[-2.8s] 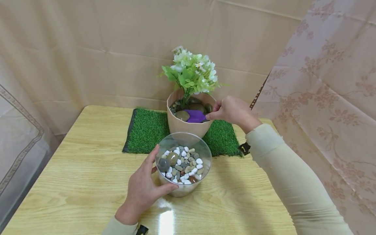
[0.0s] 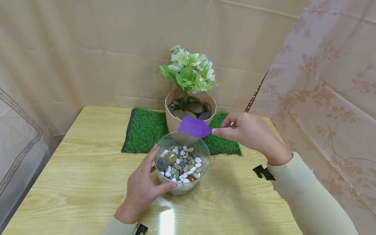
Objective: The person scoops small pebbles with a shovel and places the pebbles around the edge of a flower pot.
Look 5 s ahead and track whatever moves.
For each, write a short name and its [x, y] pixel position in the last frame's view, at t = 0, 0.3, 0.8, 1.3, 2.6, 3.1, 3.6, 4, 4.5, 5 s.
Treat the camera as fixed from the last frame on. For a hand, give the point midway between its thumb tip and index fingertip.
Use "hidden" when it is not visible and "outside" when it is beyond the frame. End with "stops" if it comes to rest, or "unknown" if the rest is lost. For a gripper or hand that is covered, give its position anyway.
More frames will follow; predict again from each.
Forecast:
purple shovel with pink handle: [197, 129] [193, 140] [190, 154] [187, 160] [177, 163] [176, 163] [176, 161] [176, 160] [180, 155] [187, 147]
round gray stone: [163, 164] [163, 164] [163, 164] [163, 164] [162, 164] [163, 165] [162, 162] [162, 160] [165, 155] [172, 145]
right hand: [219, 133] [215, 143] [210, 154] [206, 159] [194, 161] [192, 161] [194, 161] [195, 159] [199, 156] [208, 149]

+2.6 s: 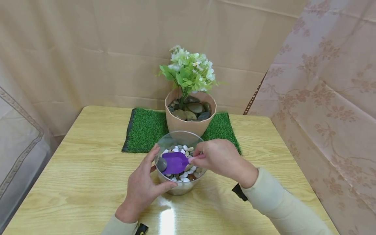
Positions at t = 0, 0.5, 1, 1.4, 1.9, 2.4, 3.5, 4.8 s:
purple shovel with pink handle: [177, 163] [176, 162] [176, 161] [176, 159] [180, 155] [187, 146] [194, 119] [186, 113]
round gray stone: [162, 164] [163, 164] [162, 161] [162, 160] [166, 155] [173, 145] [181, 114] [174, 106]
right hand: [194, 160] [192, 161] [194, 160] [195, 159] [199, 155] [208, 148] [210, 127] [197, 118]

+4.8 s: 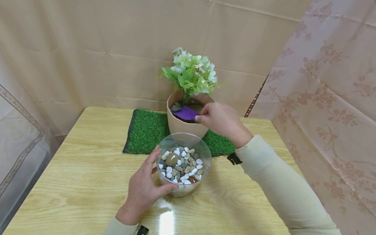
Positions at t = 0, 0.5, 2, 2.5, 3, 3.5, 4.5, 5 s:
purple shovel with pink handle: [188, 114] [188, 114] [191, 130] [192, 142] [193, 149] [193, 155] [190, 161] [188, 161]
right hand: [199, 120] [199, 119] [209, 139] [212, 150] [211, 156] [211, 157] [205, 161] [203, 161]

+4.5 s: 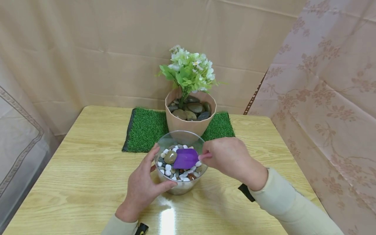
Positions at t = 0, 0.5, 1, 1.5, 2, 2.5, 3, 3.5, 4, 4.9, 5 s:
purple shovel with pink handle: [188, 159] [186, 159] [183, 158] [179, 159] [178, 158] [178, 158] [176, 158] [176, 157] [177, 155] [183, 147] [183, 145]
glossy olive-brown stone: [170, 157] [169, 157] [164, 157] [162, 157] [162, 157] [162, 157] [162, 156] [163, 154] [163, 151] [168, 142] [168, 140]
right hand: [203, 159] [201, 158] [199, 158] [196, 158] [194, 158] [193, 158] [191, 158] [192, 159] [194, 157] [201, 153] [201, 151]

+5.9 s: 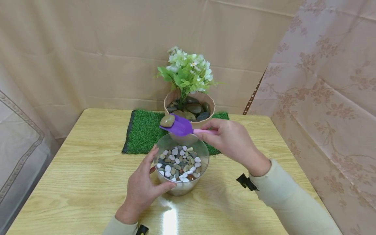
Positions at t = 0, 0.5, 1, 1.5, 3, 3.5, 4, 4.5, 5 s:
purple shovel with pink handle: [182, 127] [181, 118] [181, 113] [180, 111] [178, 107] [177, 107] stops
glossy olive-brown stone: [167, 121] [167, 112] [169, 106] [169, 104] [170, 101] [171, 101] [172, 102] hidden hidden
right hand: [198, 134] [196, 125] [195, 120] [193, 117] [191, 114] [189, 113] stops

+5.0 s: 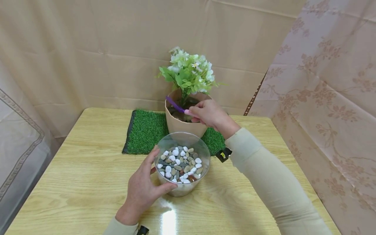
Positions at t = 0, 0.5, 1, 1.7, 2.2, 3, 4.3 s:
purple shovel with pink handle: [177, 106] [180, 110] [181, 111] [187, 110] [202, 110] [230, 120] [219, 142]
right hand: [189, 114] [192, 117] [194, 117] [202, 122] [217, 126] [238, 136] [227, 156]

